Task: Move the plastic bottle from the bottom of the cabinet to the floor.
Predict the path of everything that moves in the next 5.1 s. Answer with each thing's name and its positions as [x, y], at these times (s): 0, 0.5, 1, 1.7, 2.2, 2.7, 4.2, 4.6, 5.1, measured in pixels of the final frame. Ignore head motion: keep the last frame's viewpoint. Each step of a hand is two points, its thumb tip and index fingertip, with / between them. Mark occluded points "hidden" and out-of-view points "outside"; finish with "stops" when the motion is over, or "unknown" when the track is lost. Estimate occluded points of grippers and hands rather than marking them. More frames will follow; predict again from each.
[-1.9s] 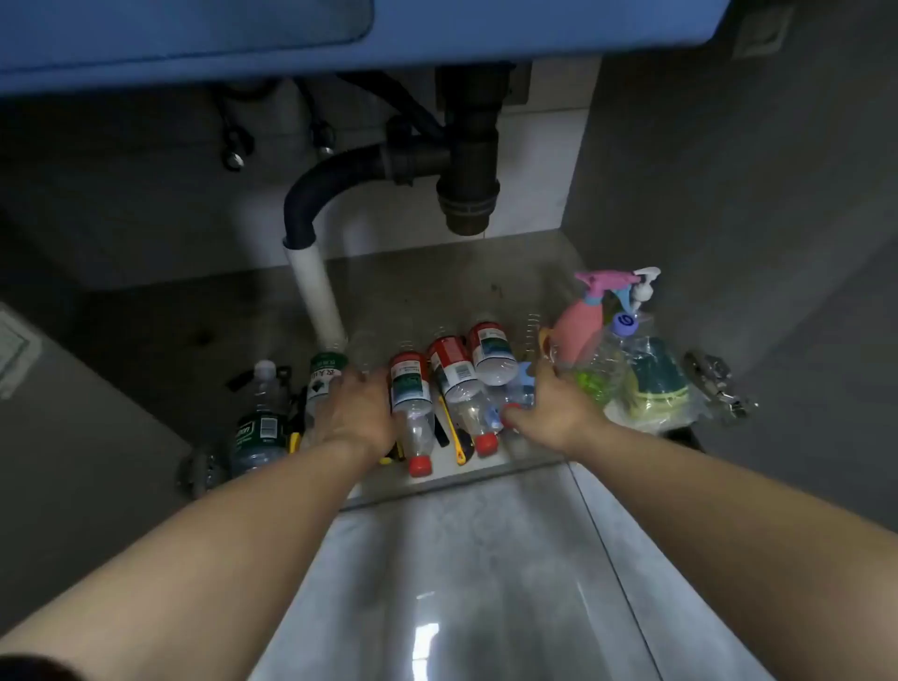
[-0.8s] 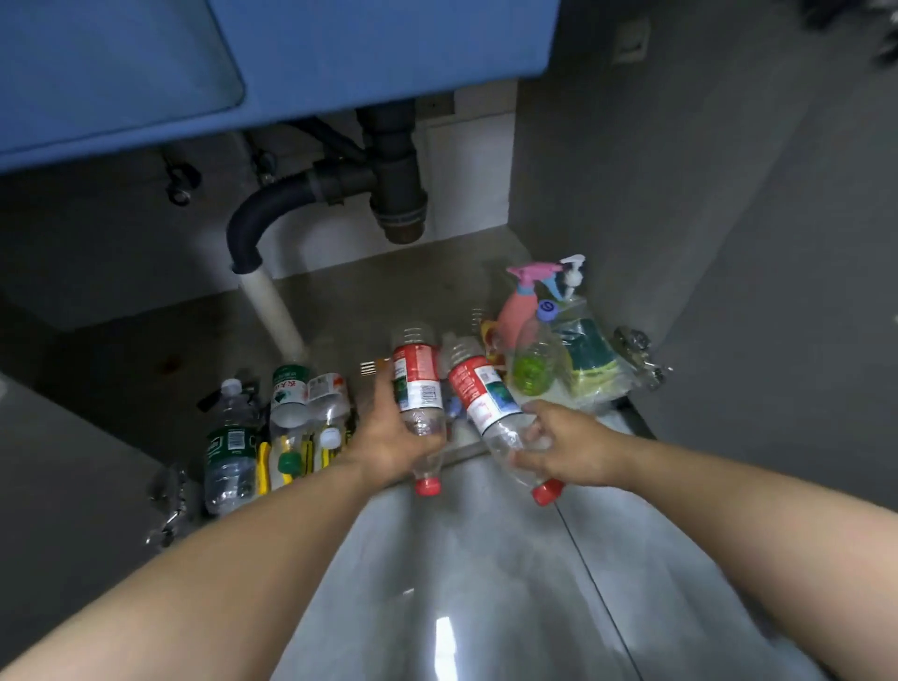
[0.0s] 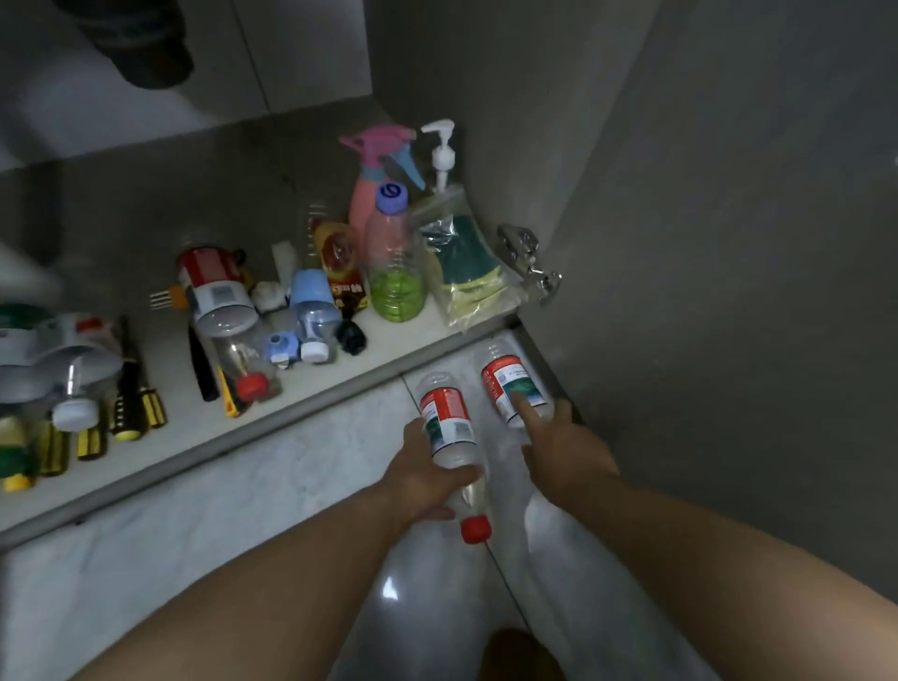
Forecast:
red-label bottle with red cap: [453, 447] [453, 415] [496, 390] [501, 374] stops
red-label bottle with red cap: [516, 395] [523, 378] [531, 361] stops
red-label bottle with red cap: [224, 312] [224, 312] [224, 312] [224, 312] [224, 312] [213, 298] [461, 407] [469, 401] [470, 389]
clear bottle with orange-white label: [79, 351] [79, 351] [79, 351] [79, 351] [79, 351] [64, 309] [382, 481] [394, 449] [447, 428]
left hand: [484, 470]/[438, 418] [483, 440]/[436, 395] [517, 432]/[496, 376] [258, 418]/[284, 411] [58, 392]/[47, 349] [97, 348]/[47, 281] [371, 535]/[366, 468] [415, 482]/[383, 432] [472, 466]/[456, 420]
right hand: [528, 447]/[520, 388] [529, 468]/[520, 406] [529, 458]/[529, 403] [427, 463]/[414, 432] [218, 385]/[233, 335] [201, 340]/[241, 273] [469, 453]/[491, 397] [494, 499]/[483, 434] [500, 487]/[487, 422]

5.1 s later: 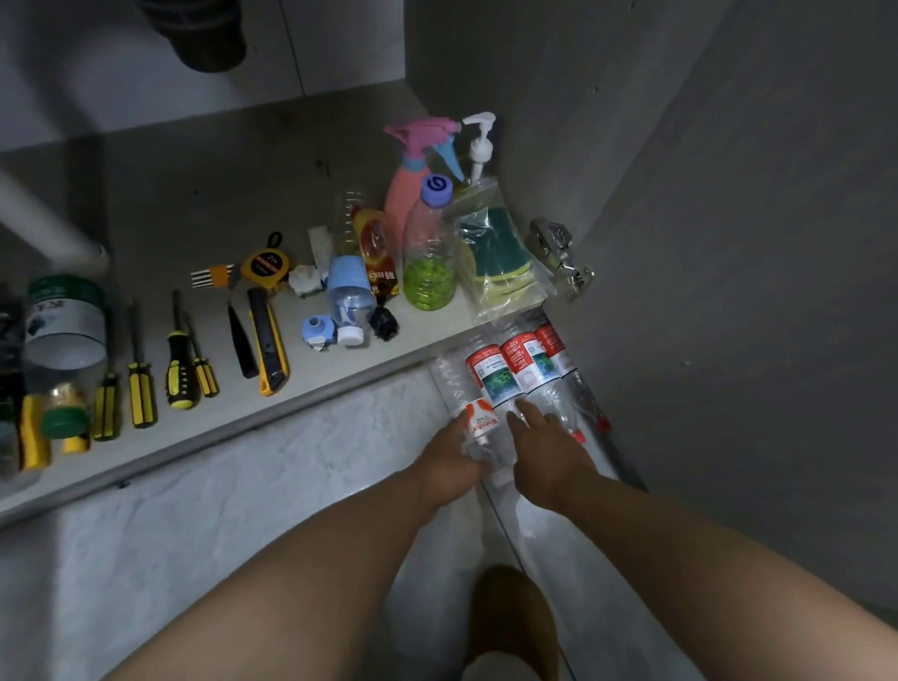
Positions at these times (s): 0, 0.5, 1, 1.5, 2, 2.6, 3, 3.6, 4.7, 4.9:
clear bottle with light-blue label: [349, 275] [349, 275] [349, 275] [345, 276] [255, 273] [302, 330] [441, 479] [426, 460] [428, 442] [427, 451]
green-and-white label bottle with green cap: [66, 341] [66, 341] [66, 341] [66, 341] [63, 322] [170, 329] [367, 464] [369, 455] [384, 442] [382, 438]
left hand: [498, 451]/[482, 408] [394, 444]/[401, 405] [152, 379]/[179, 374] [137, 376]/[159, 358] [94, 341]/[23, 305] [196, 361]/[149, 300] [384, 511]/[367, 450] [385, 479]/[353, 437] [401, 488]/[398, 457] [399, 486]/[399, 458]
right hand: [520, 473]/[510, 411] [489, 433]/[470, 409] [323, 335]/[357, 279] [329, 311]/[380, 270] [232, 318]/[280, 278] [330, 407]/[329, 325] [459, 562]/[448, 449] [436, 490]/[423, 427] [441, 488]/[425, 426] [445, 485]/[427, 425]

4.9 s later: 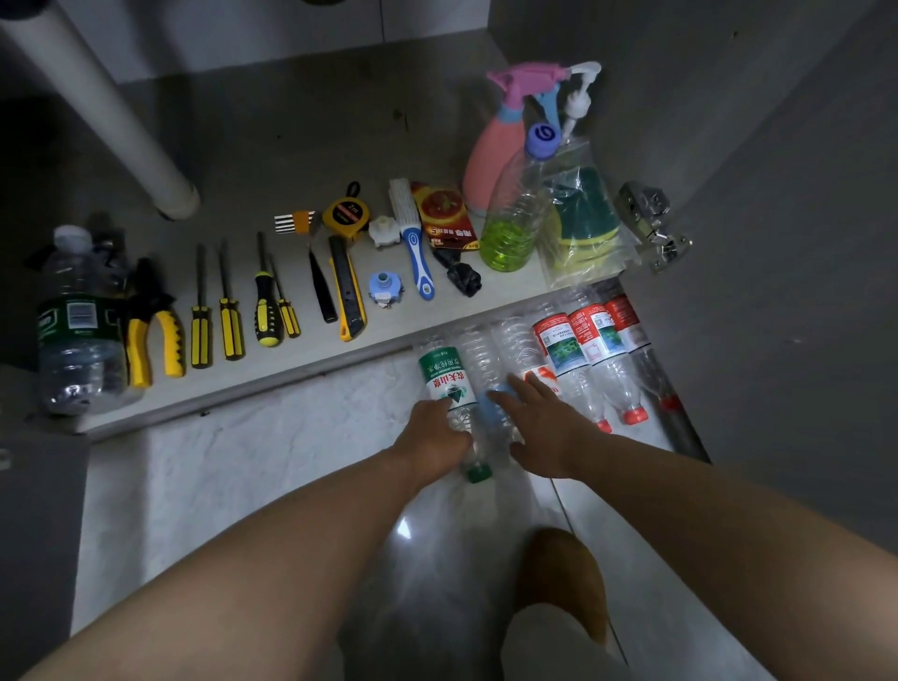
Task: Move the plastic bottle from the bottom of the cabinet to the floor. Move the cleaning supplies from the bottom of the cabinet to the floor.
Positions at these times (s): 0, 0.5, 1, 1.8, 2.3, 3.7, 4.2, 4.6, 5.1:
dark-green label bottle with white cap: [79, 320] [79, 320] [77, 291] [308, 367] [383, 417] [402, 415] [411, 411] stops
purple-capped bottle of green liquid: [519, 201] [519, 201] [519, 201] [519, 201] [519, 201] [519, 201] [519, 201] [518, 205] [517, 250]
left hand: [465, 440]/[464, 414] [398, 395]/[413, 372] [127, 319]/[45, 279] [283, 384]/[300, 326] [381, 434]/[375, 432] [410, 415]/[421, 386] [410, 298]/[425, 294] [447, 284]/[455, 258] [545, 294]/[508, 233]
right hand: [507, 445]/[492, 386] [484, 395]/[465, 368] [291, 361]/[278, 351] [343, 385]/[301, 300] [365, 458]/[402, 425] [452, 429]/[448, 386] [521, 275]/[537, 245] [539, 162]/[537, 105] [545, 168]/[555, 189]

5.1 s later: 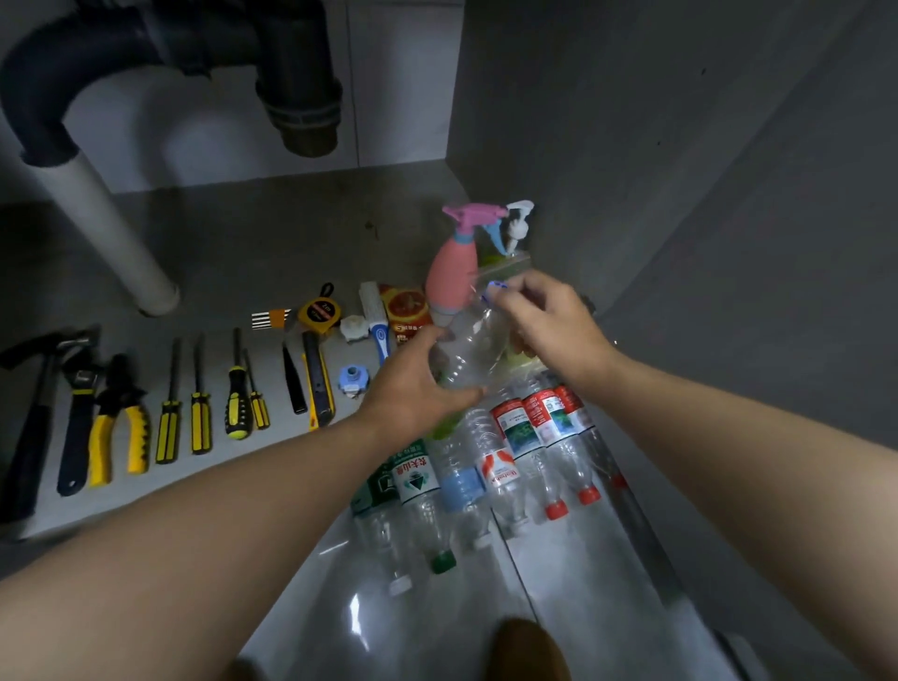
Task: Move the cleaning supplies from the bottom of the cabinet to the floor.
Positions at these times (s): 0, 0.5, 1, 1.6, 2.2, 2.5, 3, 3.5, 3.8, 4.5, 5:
purple-capped bottle of green liquid: [470, 351] [421, 356] [422, 360] [476, 409] [615, 549] [621, 530] stops
bagged yellow-green sponges: [514, 275] [521, 295] [516, 304] [521, 311] [521, 311] [521, 311] [516, 309] [519, 325] [502, 360] [408, 307] [454, 339]
left hand: [494, 391]/[462, 337] [451, 359]/[421, 346] [452, 363]/[421, 343] [504, 446]/[483, 400] [546, 504]/[545, 474] [529, 470]/[528, 454] [425, 372]/[438, 367] [457, 373]/[466, 369] [495, 336]/[507, 359] [417, 279]/[397, 250] [490, 291]/[407, 231]
right hand: [488, 292]/[497, 307] [494, 341]/[529, 302] [487, 360]/[531, 303] [511, 349]/[508, 366] [630, 536]/[635, 517] [642, 530]/[641, 484] [496, 356]/[533, 305] [534, 351]/[547, 305] [509, 386]/[526, 344] [467, 335]/[489, 310] [433, 360]/[477, 278]

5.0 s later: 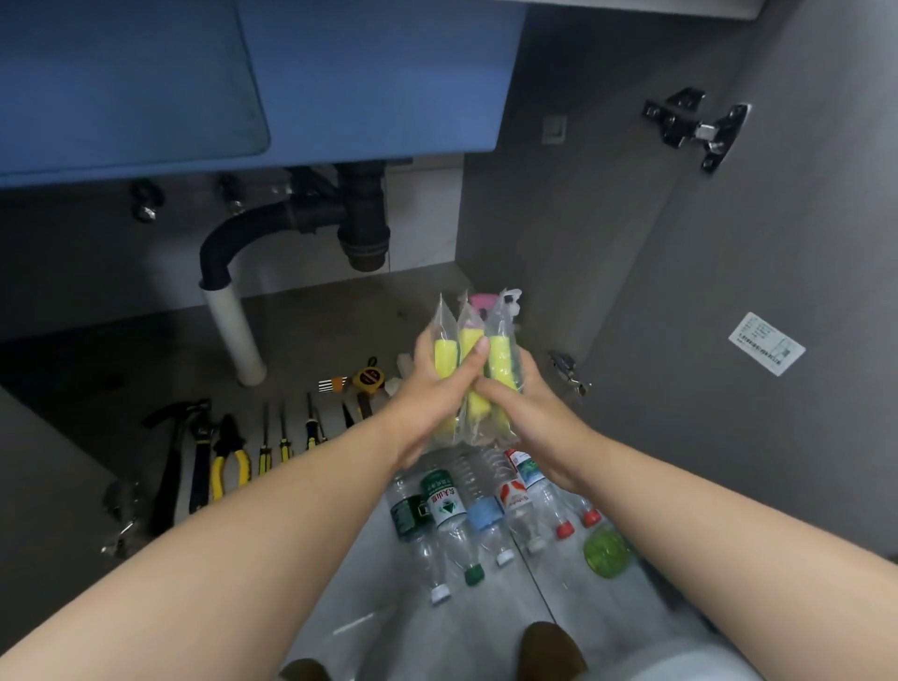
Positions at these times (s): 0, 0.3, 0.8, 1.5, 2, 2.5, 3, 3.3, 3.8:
bagged yellow-green sponges: [473, 371] [500, 377] [549, 407] [628, 648] [653, 625] [658, 631] stops
pink spray bottle: [483, 303] [483, 303] [483, 303] [483, 303] [483, 303] [483, 303] [483, 303] [483, 303] [458, 328]
left hand: [490, 335]/[444, 312] [513, 347]/[501, 337] [558, 399]/[551, 410] [543, 517]/[533, 519] [558, 537]/[551, 543] [540, 531]/[540, 532] [443, 412]/[450, 412] [435, 402]/[443, 391] [475, 368]/[427, 322]
right hand: [464, 372]/[484, 334] [498, 372]/[517, 340] [564, 394]/[568, 375] [622, 639]/[620, 644] [655, 603]/[654, 634] [608, 575]/[624, 605] [503, 407]/[503, 388] [480, 312]/[487, 283] [477, 269]/[488, 278]

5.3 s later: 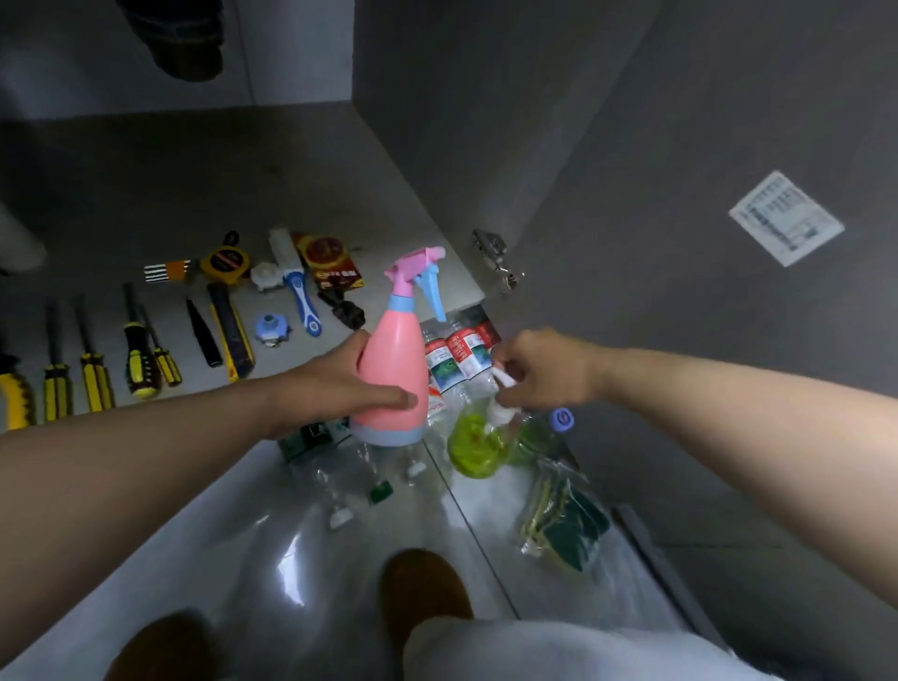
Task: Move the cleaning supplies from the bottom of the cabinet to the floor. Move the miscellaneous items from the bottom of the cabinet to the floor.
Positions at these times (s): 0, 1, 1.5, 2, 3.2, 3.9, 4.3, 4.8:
pink spray bottle: [393, 365] [455, 444] [435, 506] stops
green soap bottle with white pump: [480, 435] [457, 468] stops
small black nozzle: [344, 309] [344, 309] [344, 309] [344, 309] [284, 313] [255, 330] [282, 354] [284, 355]
red and yellow packet: [328, 261] [328, 261] [328, 261] [328, 261] [328, 261] [329, 252] [389, 345] [424, 389]
left hand: [416, 400]/[394, 339] [459, 502]/[467, 422] [405, 456]/[415, 434] [361, 422]/[374, 408] [292, 296]/[284, 296] [258, 304]/[257, 312] [293, 331]/[289, 340] [293, 349]/[290, 344]
right hand: [500, 398]/[517, 385] [485, 411]/[493, 415] [457, 495]/[446, 484] [422, 492]/[424, 460] [291, 332]/[299, 318] [325, 274]/[352, 261] [424, 343]/[427, 332] [378, 333]/[387, 339]

